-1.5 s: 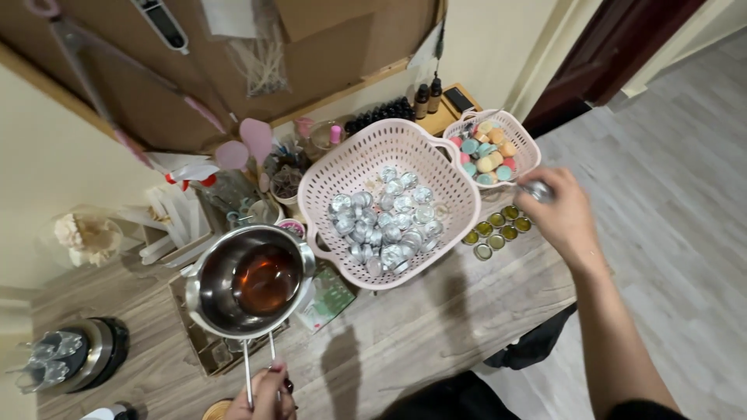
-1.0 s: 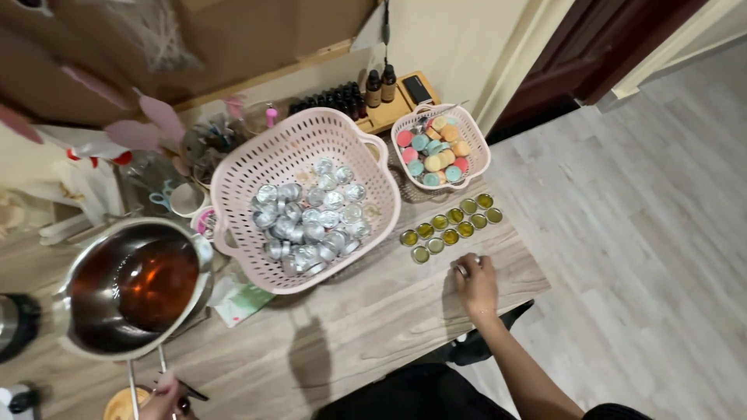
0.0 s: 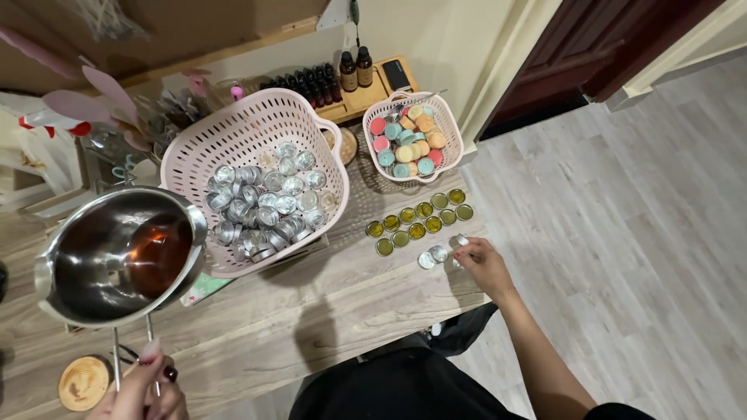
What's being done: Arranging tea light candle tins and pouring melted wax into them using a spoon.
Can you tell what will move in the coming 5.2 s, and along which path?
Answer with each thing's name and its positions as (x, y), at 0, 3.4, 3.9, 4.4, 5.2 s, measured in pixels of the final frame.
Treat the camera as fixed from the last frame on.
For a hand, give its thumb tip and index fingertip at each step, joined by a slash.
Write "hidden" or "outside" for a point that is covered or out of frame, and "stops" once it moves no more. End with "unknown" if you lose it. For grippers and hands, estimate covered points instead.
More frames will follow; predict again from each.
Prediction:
steel wax melting pot: (120, 257) hidden hidden (93, 286) (93, 284)
empty aluminum tea light tin: (439, 252) (441, 238) stops
empty aluminum tea light tin: (455, 261) (454, 225) stops
empty aluminum tea light tin: (459, 243) (470, 220) stops
right hand: (458, 257)/(457, 254) (451, 246)/(438, 244) (451, 242)/(440, 240) (450, 241)/(439, 241) (422, 262)/(423, 261)

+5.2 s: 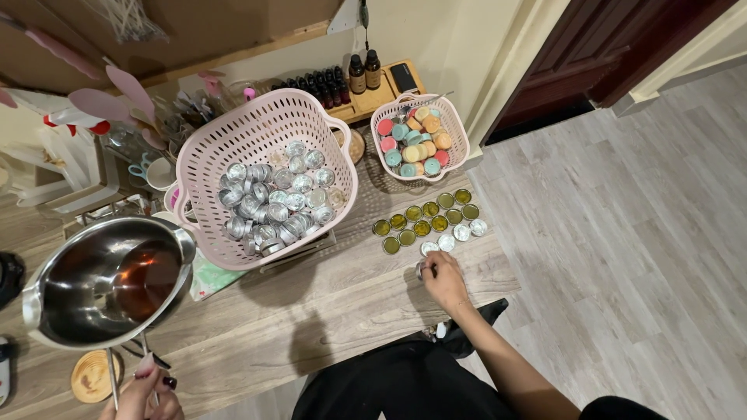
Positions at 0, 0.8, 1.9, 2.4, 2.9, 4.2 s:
steel wax melting pot: (109, 282) (108, 282) (110, 284) (114, 291) (103, 298) (76, 270)
empty aluminum tea light tin: (421, 270) (436, 265) (393, 263) stops
left hand: (152, 374)/(159, 368) (150, 374)/(158, 375) (153, 383)/(165, 402) (159, 391)/(169, 382) (147, 391)/(154, 416) (111, 365)/(117, 384)
right hand: (428, 268)/(429, 266) (442, 254)/(442, 256) (425, 262)/(422, 264) (407, 246)/(423, 238) (265, 212)/(273, 194) (298, 196)/(302, 191)

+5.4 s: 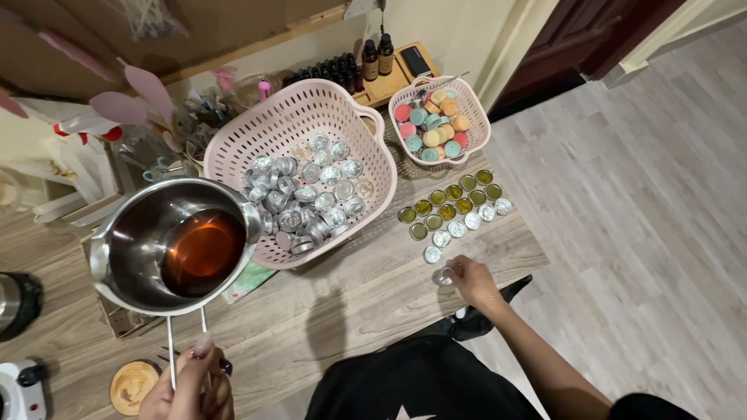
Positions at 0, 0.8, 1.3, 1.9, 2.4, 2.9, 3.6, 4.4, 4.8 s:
steel wax melting pot: (174, 245) (166, 247) (164, 253) (161, 251) (157, 253) (163, 254) (153, 259) (159, 247) (158, 251)
left hand: (205, 352)/(218, 360) (202, 346)/(210, 377) (199, 353)/(207, 381) (197, 357)/(205, 380) (195, 357)/(206, 375) (202, 357)/(209, 384) (200, 364)/(207, 387) (205, 356)/(213, 375) (206, 359)/(215, 377)
right hand: (449, 272)/(451, 263) (445, 259)/(451, 248) (426, 266)/(433, 245) (418, 261)/(426, 243) (420, 264)/(432, 244) (439, 251)/(445, 230) (437, 255)/(444, 236) (448, 249)/(454, 232) (454, 237)/(460, 219)

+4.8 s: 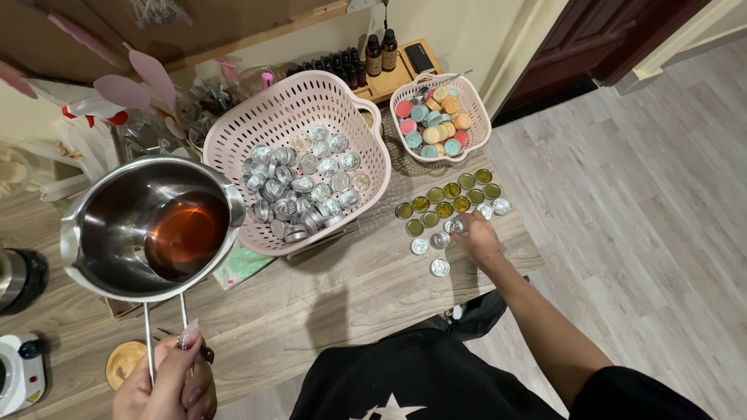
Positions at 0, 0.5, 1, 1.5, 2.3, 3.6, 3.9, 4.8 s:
steel wax melting pot: (153, 229) (148, 226) (157, 223) (154, 226) (185, 210) (189, 215) (185, 220) (200, 207)
left hand: (194, 336)/(202, 354) (191, 334)/(197, 357) (194, 334)/(200, 355) (194, 338)/(202, 353) (218, 330)/(226, 345) (222, 331)/(234, 344) (218, 336)/(230, 354) (231, 327)/(241, 339)
right hand: (451, 234)/(458, 216) (451, 233)/(456, 218) (471, 228)/(478, 212) (466, 231)/(473, 214) (487, 221)/(495, 204) (504, 211)/(509, 198) (501, 213)/(509, 199) (503, 219)/(510, 203)

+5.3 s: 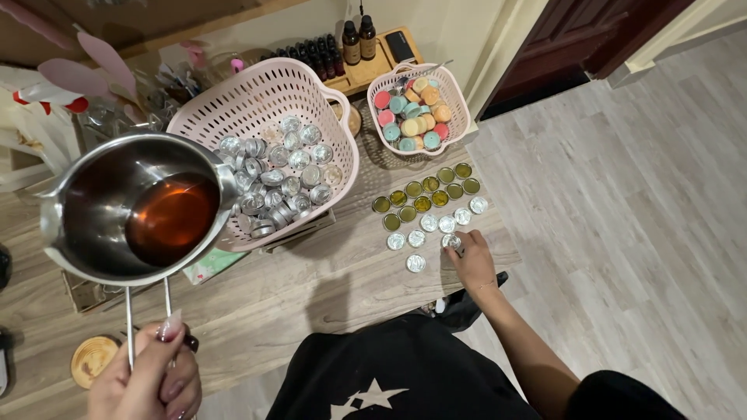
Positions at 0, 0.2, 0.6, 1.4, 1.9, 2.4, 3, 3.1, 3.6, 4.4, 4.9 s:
steel wax melting pot: (138, 209) (122, 209) (123, 218) (94, 225) (45, 236) (6, 245) outside outside (61, 223) (116, 192) (105, 203)
empty aluminum tea light tin: (451, 241) (449, 240) (429, 245) (430, 239) stops
empty aluminum tea light tin: hidden hidden hidden hidden hidden hidden hidden (277, 159) (455, 217) (456, 246) (456, 246)
left hand: (175, 330)/(182, 344) (163, 335)/(173, 348) (166, 335)/(177, 349) (146, 341)/(163, 351) (119, 354)/(134, 354) (89, 358)/(112, 358) (83, 377)/(99, 382) (82, 383)/(98, 386) (112, 345)/(125, 345) (142, 326)/(157, 329) (139, 333)/(151, 342)
right hand: (447, 249)/(455, 235) (446, 248)/(454, 234) (433, 256)/(442, 240) (410, 267)/(420, 249) (413, 268)/(428, 249) (384, 233)/(406, 211) (272, 177)/(269, 175) (271, 172)/(271, 167) (443, 221)/(446, 218) (447, 254)/(462, 244) (451, 250)/(462, 244)

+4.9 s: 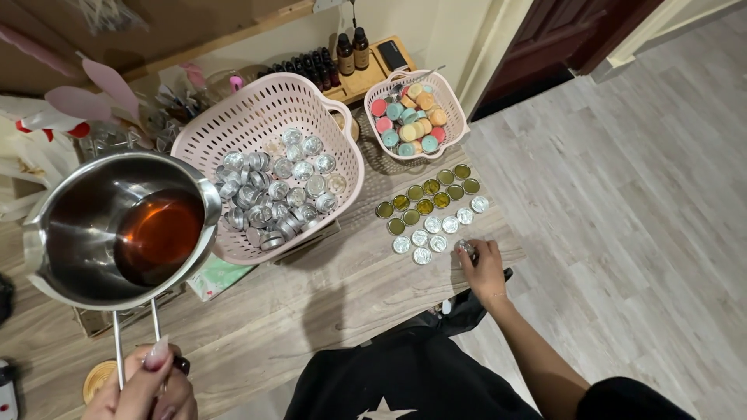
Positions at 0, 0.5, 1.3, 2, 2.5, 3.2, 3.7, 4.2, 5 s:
steel wax melting pot: (123, 229) (128, 250) (64, 404) stops
empty aluminum tea light tin: (463, 247) (463, 246) (471, 233) (263, 316) (206, 328) (209, 322) (205, 330) (245, 326) (462, 249)
left hand: (161, 357)/(174, 365) (114, 371)/(178, 373) outside outside (198, 337)/(211, 304) (204, 332)/(205, 302) (205, 335)/(208, 305) (229, 335)/(231, 305) (393, 311)/(388, 278)
right hand: (458, 251)/(469, 245) (470, 245)/(472, 239) (475, 232)/(482, 234) (265, 320)/(265, 311) (212, 322)/(205, 313) (212, 311)/(210, 305) (200, 321)/(194, 312) (244, 321)/(247, 309) (466, 249)/(468, 243)

